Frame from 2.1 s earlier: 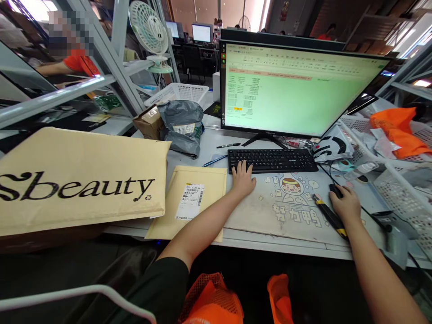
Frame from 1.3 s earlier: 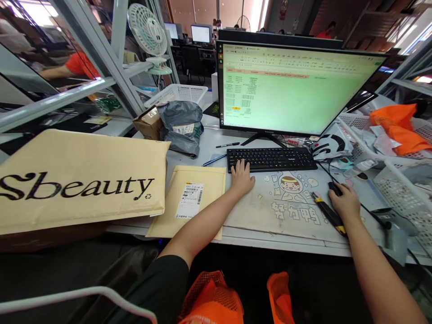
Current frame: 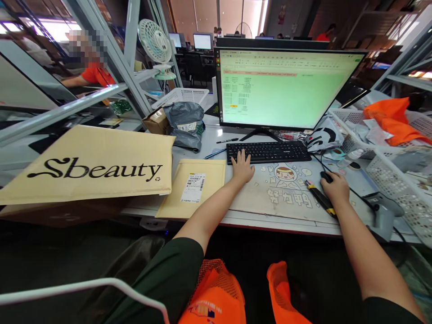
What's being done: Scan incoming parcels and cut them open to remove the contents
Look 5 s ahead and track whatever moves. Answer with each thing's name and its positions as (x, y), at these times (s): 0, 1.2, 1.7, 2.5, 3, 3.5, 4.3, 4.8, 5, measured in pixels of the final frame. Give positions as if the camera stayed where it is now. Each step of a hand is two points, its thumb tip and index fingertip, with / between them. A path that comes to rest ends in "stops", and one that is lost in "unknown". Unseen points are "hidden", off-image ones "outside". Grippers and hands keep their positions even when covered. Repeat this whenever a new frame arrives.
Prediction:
small yellow padded mailer: (193, 188) (193, 188) (193, 188) (193, 188) (203, 185) (213, 181) (226, 198) (188, 177) (178, 198)
gray barcode scanner: (386, 212) (386, 212) (386, 212) (386, 212) (386, 212) (357, 214) (288, 218) (378, 205) (380, 202)
right hand: (322, 178)/(325, 172) (324, 178)/(327, 172) (323, 178)/(331, 172) (331, 175)/(334, 170) (370, 183)/(375, 176) unknown

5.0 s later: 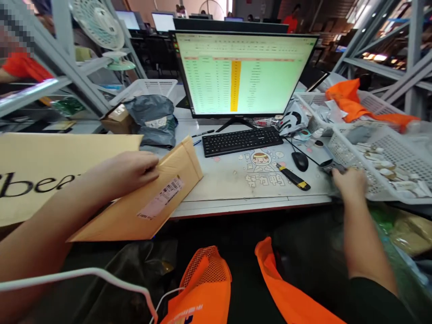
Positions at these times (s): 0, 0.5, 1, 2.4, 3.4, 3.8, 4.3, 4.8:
small yellow padded mailer: (150, 198) (146, 200) (151, 193) (205, 181) (208, 196) (213, 187) (237, 200) (229, 189)
black and yellow utility knife: (294, 177) hidden hidden (294, 162) (316, 189) stops
left hand: (156, 168)/(144, 173) (144, 182)/(149, 162) (144, 179)/(132, 188) (197, 174)/(185, 177) (230, 166)/(216, 171) (218, 159)/(208, 162) (244, 164)/(234, 170) (225, 151)/(216, 154)
right hand: (326, 168)/(333, 171) (262, 145)/(264, 138) (267, 147)/(270, 140) (293, 164)/(296, 158) (230, 183)/(235, 187) (249, 191)/(258, 195) (260, 166)/(269, 161) (267, 174)/(274, 173)

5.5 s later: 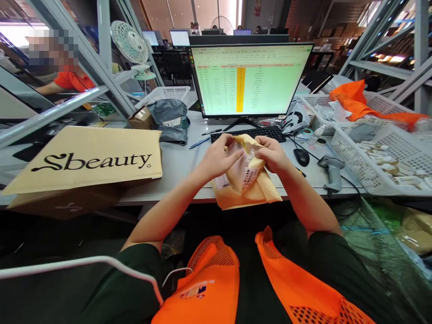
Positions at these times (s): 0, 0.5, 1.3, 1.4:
small yellow padded mailer: (246, 176) (244, 189) (239, 191) (246, 189)
left hand: (240, 150)/(233, 143) (238, 169)/(236, 157) (217, 173)/(217, 174) (225, 182)/(225, 182)
right hand: (254, 155)/(261, 153) (244, 155)/(257, 161) (262, 164)/(268, 174) (259, 165)/(266, 176)

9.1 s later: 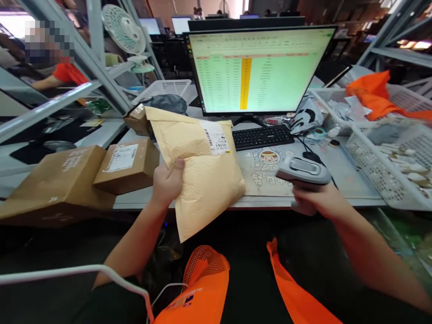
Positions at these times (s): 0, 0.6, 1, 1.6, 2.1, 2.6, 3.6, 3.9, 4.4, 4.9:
large yellow Sbeauty mailer: (198, 169) (197, 191) (196, 191) (188, 192) (198, 154) (204, 177) (200, 190) (207, 193) (217, 211) (224, 238)
gray barcode scanner: (304, 177) (351, 181) stops
black and yellow utility knife: (300, 173) (300, 173) (296, 169) (291, 161) (295, 157) (225, 164) (303, 174) stops
left hand: (182, 157)/(183, 155) (172, 186)/(173, 188) (170, 187)/(172, 191) (163, 173)/(163, 177) (190, 132)/(183, 135) (188, 156)/(176, 162) (230, 152)/(215, 158) (219, 151)/(206, 155) (229, 188)/(216, 185) (183, 275)/(162, 274)
right hand: (292, 191)/(293, 186) (350, 174)/(351, 184) (278, 145)/(280, 141) (284, 159)/(291, 154) (293, 167)/(295, 155) (241, 171)/(240, 157) (218, 173)/(231, 175) (235, 187)/(240, 184) (230, 190)/(234, 194) (264, 276)/(282, 267)

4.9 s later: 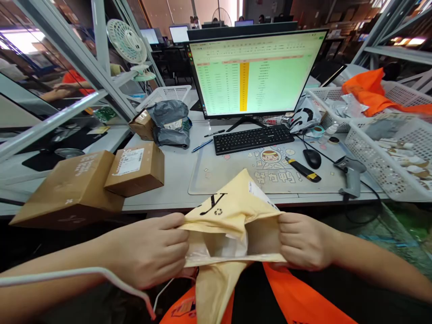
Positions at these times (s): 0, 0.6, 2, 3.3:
large yellow Sbeauty mailer: (231, 229) (228, 210) (228, 217) hidden
white Sbeauty plastic bag: (228, 245) (230, 196) (225, 186) (158, 154)
left hand: (195, 262)/(176, 264) (218, 247)/(229, 221) (211, 218)/(193, 222) (177, 176)/(169, 177)
right hand: (271, 263)/(288, 255) (230, 237)/(235, 238) (238, 180)/(248, 185) unknown

